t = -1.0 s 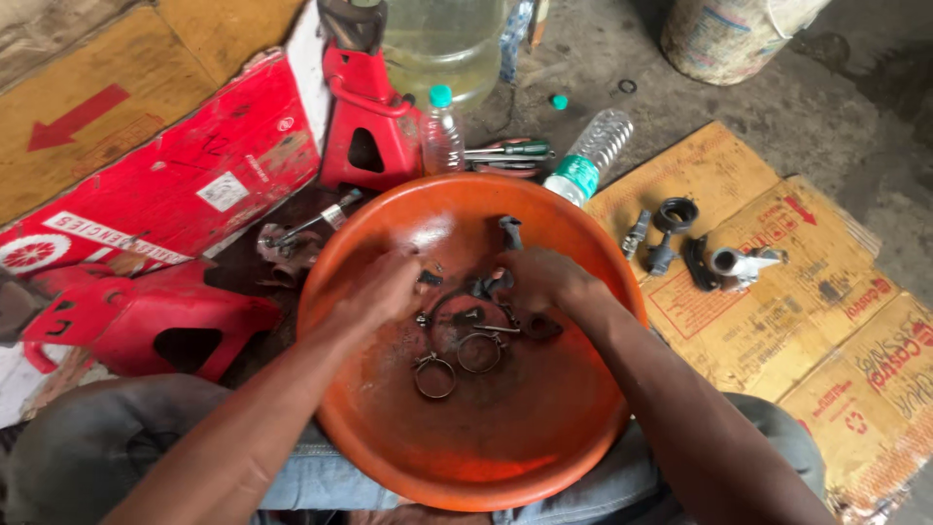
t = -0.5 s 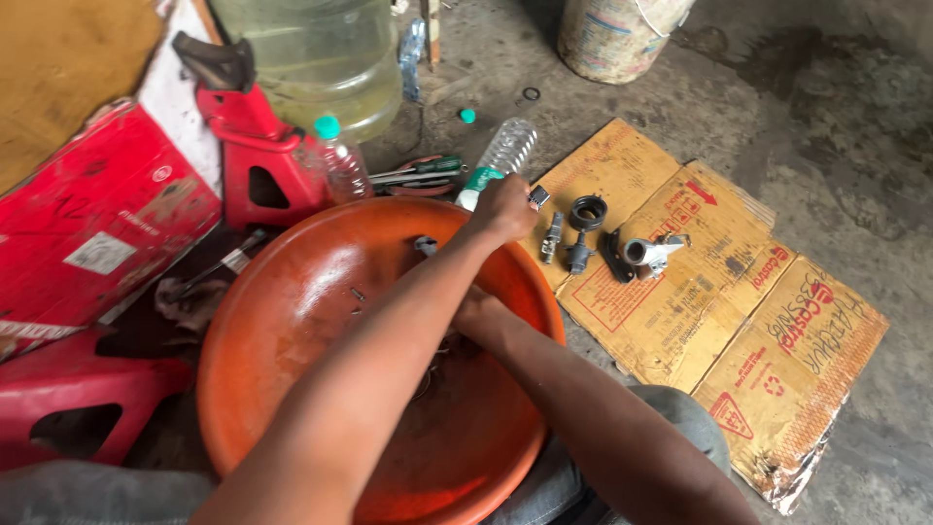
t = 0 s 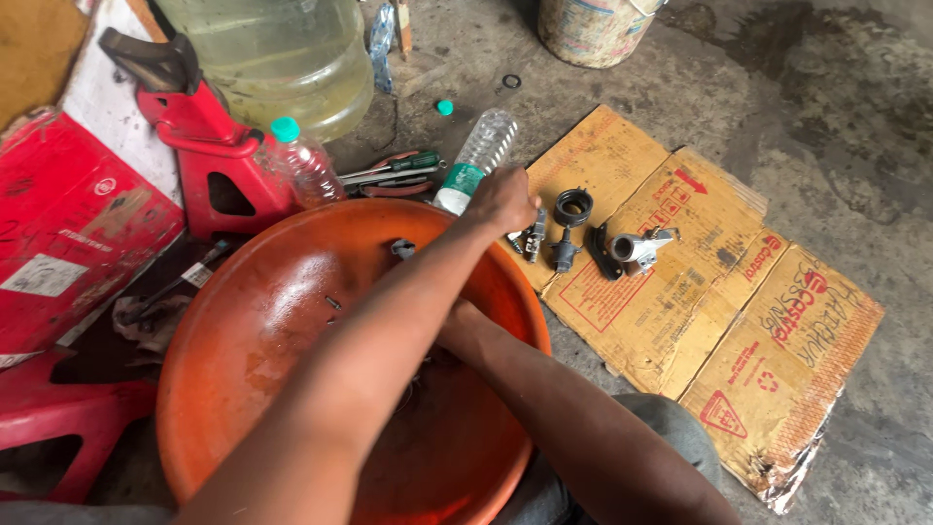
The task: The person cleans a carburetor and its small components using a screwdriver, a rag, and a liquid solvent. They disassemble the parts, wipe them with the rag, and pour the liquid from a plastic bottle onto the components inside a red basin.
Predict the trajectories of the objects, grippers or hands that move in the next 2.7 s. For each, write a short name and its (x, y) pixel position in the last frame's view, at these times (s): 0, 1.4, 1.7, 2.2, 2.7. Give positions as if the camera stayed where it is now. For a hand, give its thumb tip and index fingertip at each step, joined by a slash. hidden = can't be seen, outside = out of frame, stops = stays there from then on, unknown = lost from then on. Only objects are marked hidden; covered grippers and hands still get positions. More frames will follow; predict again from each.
small shiny metal carburetor part: (523, 238) (501, 242) stops
red plastic basin: (350, 376) (358, 390) (375, 400) (384, 400) (384, 400)
small black carburetor part: hidden (381, 333) (397, 350) (382, 328) (352, 312)
left hand: (538, 201)/(522, 200) (322, 268)/(319, 215) (327, 289)/(316, 226) (325, 336)/(338, 337) (333, 319)/(343, 310)
right hand: (392, 345)/(378, 326) (396, 335)/(375, 328) (407, 342)/(392, 337) (398, 341)/(393, 324) (347, 338)/(329, 315)

